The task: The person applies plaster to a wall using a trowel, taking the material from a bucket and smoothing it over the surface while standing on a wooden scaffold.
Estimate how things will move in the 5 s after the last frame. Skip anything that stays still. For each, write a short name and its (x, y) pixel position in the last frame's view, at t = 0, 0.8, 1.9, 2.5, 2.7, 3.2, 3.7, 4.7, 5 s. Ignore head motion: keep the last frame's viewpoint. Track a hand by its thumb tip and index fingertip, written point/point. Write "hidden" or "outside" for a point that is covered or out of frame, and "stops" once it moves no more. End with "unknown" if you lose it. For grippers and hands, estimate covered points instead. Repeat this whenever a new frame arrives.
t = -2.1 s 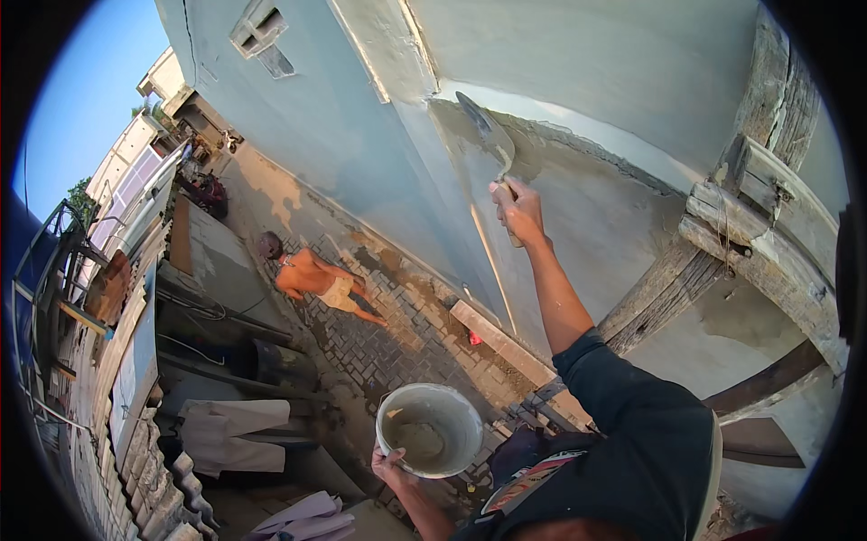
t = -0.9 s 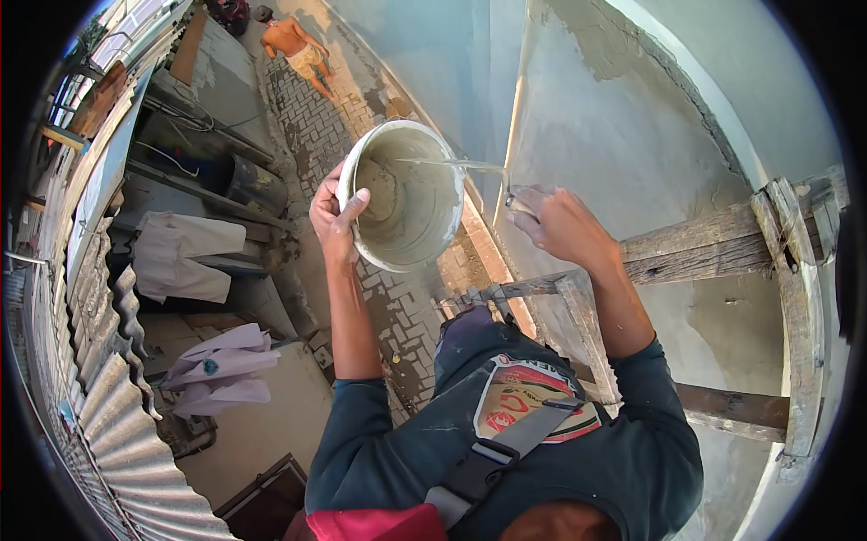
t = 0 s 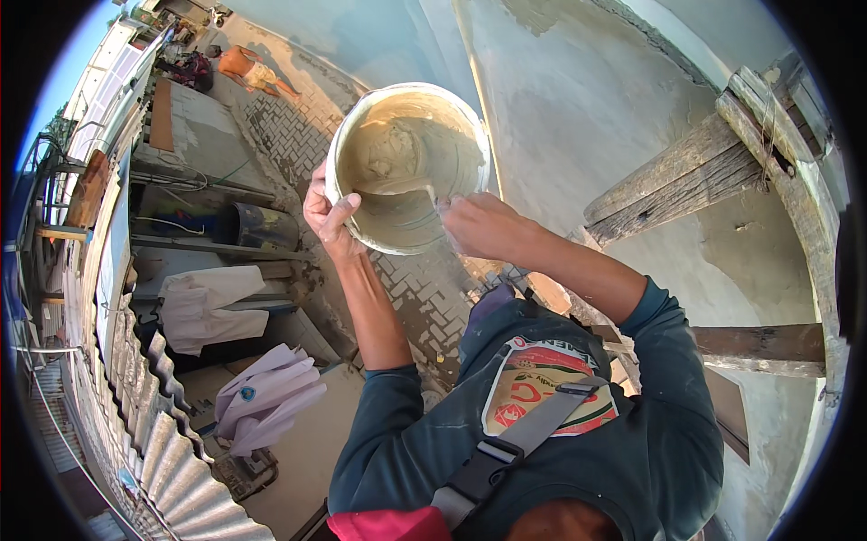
white plastic plaster bucket: (408, 169) (425, 165) (439, 151) (420, 154) (421, 152) (418, 124) (484, 147) (501, 178) (501, 182)
metal trowel with wooden handle: (404, 189) (438, 192) (455, 172) (464, 129) (459, 150) (445, 162) (579, 200) (682, 290) (681, 268)
left hand: (355, 196)/(344, 183) (383, 190)/(374, 183) (400, 176)/(389, 169) (372, 183)/(362, 176) (371, 183)/(358, 175) (356, 156)/(348, 136) (403, 169)/(408, 126) (426, 181)/(434, 148) (433, 184)/(440, 154)
right hand: (454, 221)/(462, 216) (483, 217)/(493, 217) (483, 207)/(497, 207) (515, 183)/(506, 153) (527, 176)/(508, 145) (504, 220)/(496, 181) (602, 270)/(618, 234) (664, 338)/(687, 319) (660, 319)/(681, 299)

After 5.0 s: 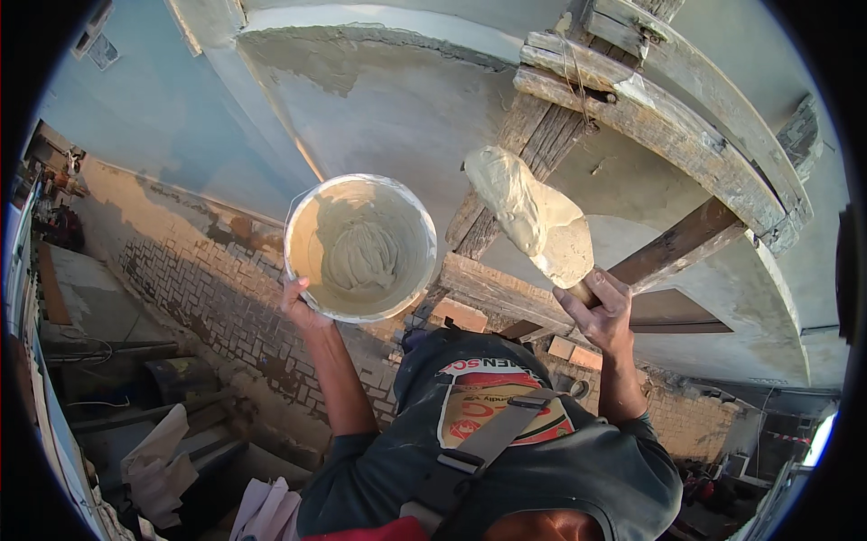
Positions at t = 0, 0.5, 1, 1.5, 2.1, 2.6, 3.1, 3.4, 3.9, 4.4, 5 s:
white plastic plaster bucket: (360, 248) (320, 250) (309, 320) (328, 291) (336, 286) (329, 293) (330, 301) (322, 333) (319, 361) (321, 370) (316, 366)
metal trowel with wooden handle: (553, 235) (360, 62) (361, 69) (372, 57) (342, 69) (370, 55) (322, 54) (293, 63) (285, 68) (301, 89) (421, 102)
left hand: (301, 278)/(296, 247) (280, 287)/(270, 266) (283, 352)/(273, 344) (297, 320)/(283, 296) (304, 312)/(289, 286) (301, 319)/(288, 296) (303, 329)/(286, 306) (301, 360)/(282, 339) (301, 391)/(283, 375) (302, 404)/(287, 387) (290, 398)/(278, 376)
right hand: (559, 288)/(568, 260) (387, 115)/(393, 120) (393, 121)/(398, 128) (410, 88)/(426, 89) (366, 103)/(384, 113) (403, 95)/(425, 104) (342, 90)/(363, 101) (308, 89)/(328, 101) (293, 98)/(310, 113) (309, 123)/(321, 123) (407, 147)/(399, 146)

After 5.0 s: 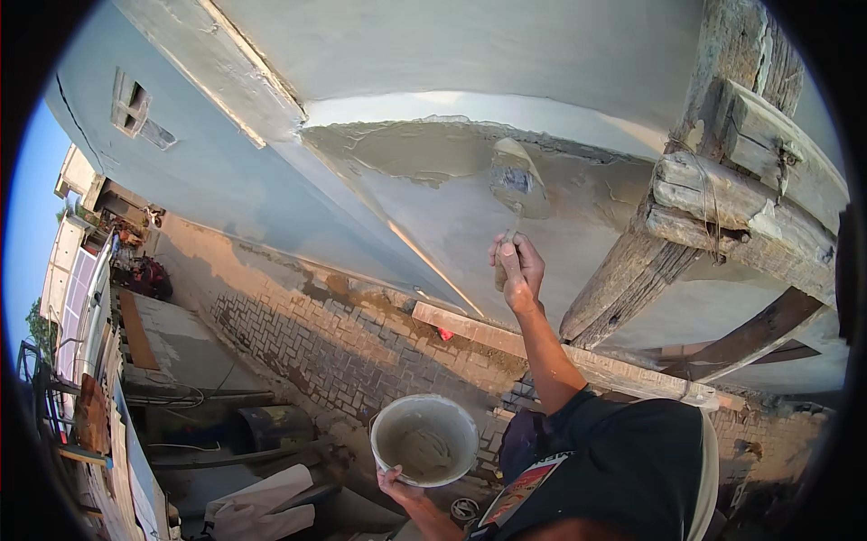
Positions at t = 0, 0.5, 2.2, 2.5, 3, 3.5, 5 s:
white plastic plaster bucket: (424, 440) (431, 430) (438, 424) stops
metal trowel with wooden handle: (519, 184) (454, 177) (542, 183) (583, 200) (598, 199) (458, 173) (413, 181)
left hand: (397, 470)/(385, 449) (400, 459)/(393, 447) (408, 451)/(398, 430) (407, 451)/(398, 430) (409, 452)/(401, 433) (413, 455)/(405, 437) (412, 448)/(401, 426)
right hand: (512, 238)/(502, 234) (466, 235)/(474, 229) (511, 234)/(506, 233) (552, 245)/(531, 243) (553, 240)/(540, 244) (480, 231)/(477, 247) (434, 222)/(450, 232)

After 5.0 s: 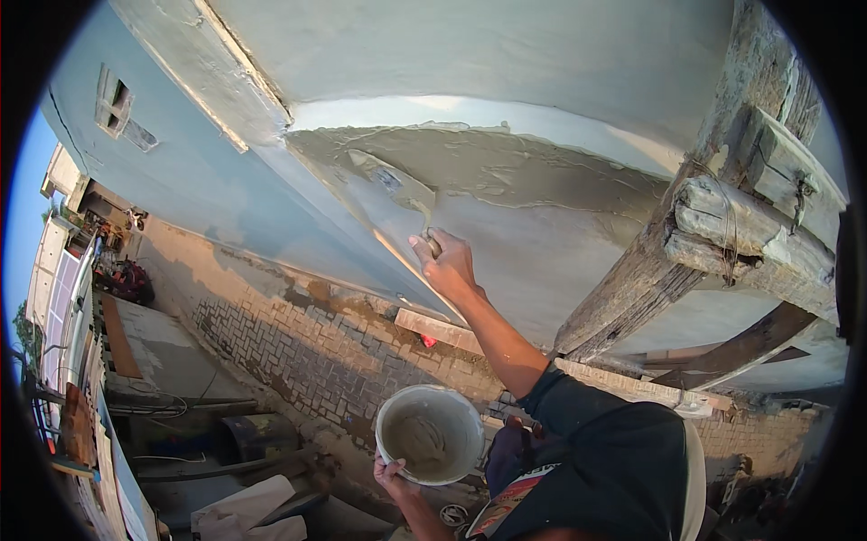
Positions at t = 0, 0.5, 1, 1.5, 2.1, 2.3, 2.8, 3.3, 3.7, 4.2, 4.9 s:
white plastic plaster bucket: (429, 434) (433, 435) (430, 439) (434, 436) (433, 446) stops
metal trowel with wooden handle: (401, 188) (560, 185) (504, 164) (373, 200) (376, 150) (405, 167) (370, 155) (367, 156) (333, 165) (355, 159) (356, 181)
left hand: (402, 462)/(390, 440) (404, 460)/(393, 439) (401, 465)/(389, 443) (406, 464)/(393, 445) (408, 475)/(393, 456) (410, 480)/(395, 460) (410, 480)/(399, 470) (411, 480)/(396, 460) stops
right hand: (422, 232)/(438, 242) (526, 233)/(507, 243) (489, 222)/(487, 229) (392, 247)/(402, 236) (393, 213)/(402, 214) (405, 237)/(411, 238) (376, 225)/(384, 221) (358, 220)/(370, 224) (341, 210)/(355, 212) (357, 220)/(366, 217) (370, 234)/(380, 234)

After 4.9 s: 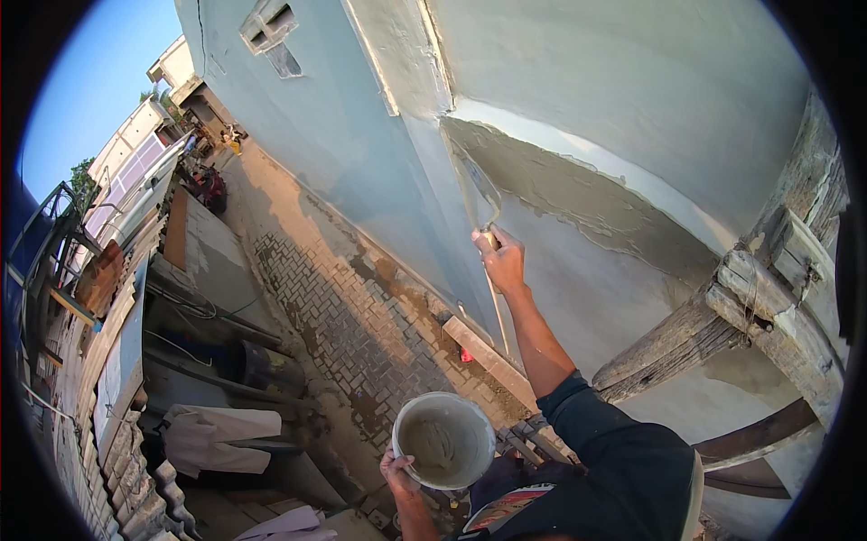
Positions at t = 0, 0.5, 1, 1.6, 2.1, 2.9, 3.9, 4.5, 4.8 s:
white plastic plaster bucket: (443, 441) (441, 426) (397, 318) (403, 325) (355, 367) (415, 418) (410, 437) (412, 441) (416, 445)
metal trowel with wooden handle: (480, 181) (524, 197) (455, 329) (449, 341) (534, 233) (525, 173) (476, 170) (481, 156) (476, 156)
left hand: (409, 457)/(402, 434) (408, 441)/(400, 419) (365, 338)/(344, 321) (376, 352)/(348, 332) (333, 396)/(317, 390) (390, 439)/(377, 431) (388, 458)/(374, 449) (389, 462)/(376, 454) (392, 467)/(379, 460)
right hand: (476, 229)/(482, 233) (528, 262)/(518, 261) (492, 371)/(498, 353) (494, 374)/(481, 389) (538, 320)/(539, 301) (543, 240)/(549, 206) (479, 211)/(478, 221) (481, 197)/(478, 202) (479, 197)/(477, 204)

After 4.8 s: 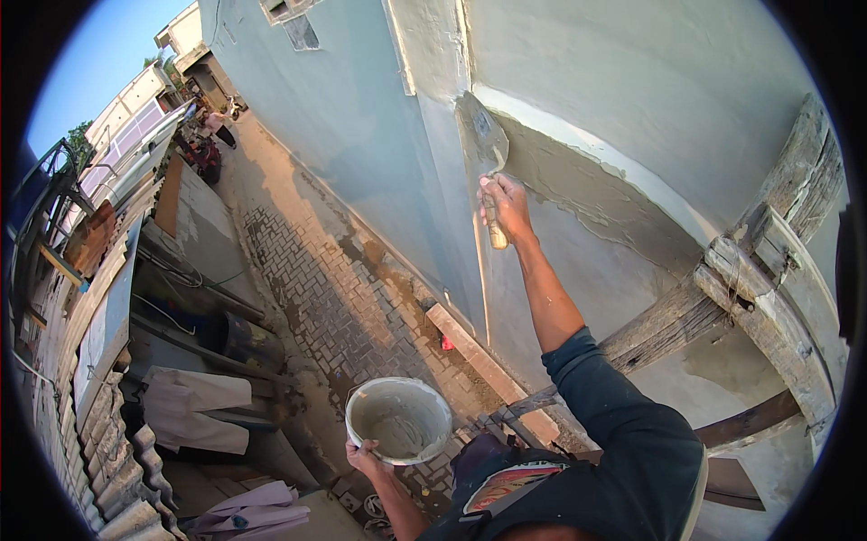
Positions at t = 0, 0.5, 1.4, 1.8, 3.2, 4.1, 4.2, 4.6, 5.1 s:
white plastic plaster bucket: (398, 421) (395, 424) (398, 443) (404, 437) (403, 430) (404, 415) stops
metal trowel with wooden handle: (486, 141) (489, 151) (472, 149) (519, 160) (531, 163) (489, 136) (483, 137) (488, 145) (478, 147)
left hand: (373, 442)/(360, 434) (370, 446)/(357, 438) (371, 463)/(361, 449) (377, 464)/(366, 448) (377, 452)/(364, 444) (382, 436)/(369, 420) (382, 436)/(368, 420) (381, 434)/(368, 418) (381, 440)/(369, 428)
right hand: (484, 178)/(482, 185) (487, 191)/(488, 199) (466, 182)/(464, 195) (487, 195)/(481, 205) (511, 210)/(501, 216) (509, 188)/(515, 164) (504, 186)/(511, 163) (491, 195)/(489, 203) (473, 182)/(473, 195)

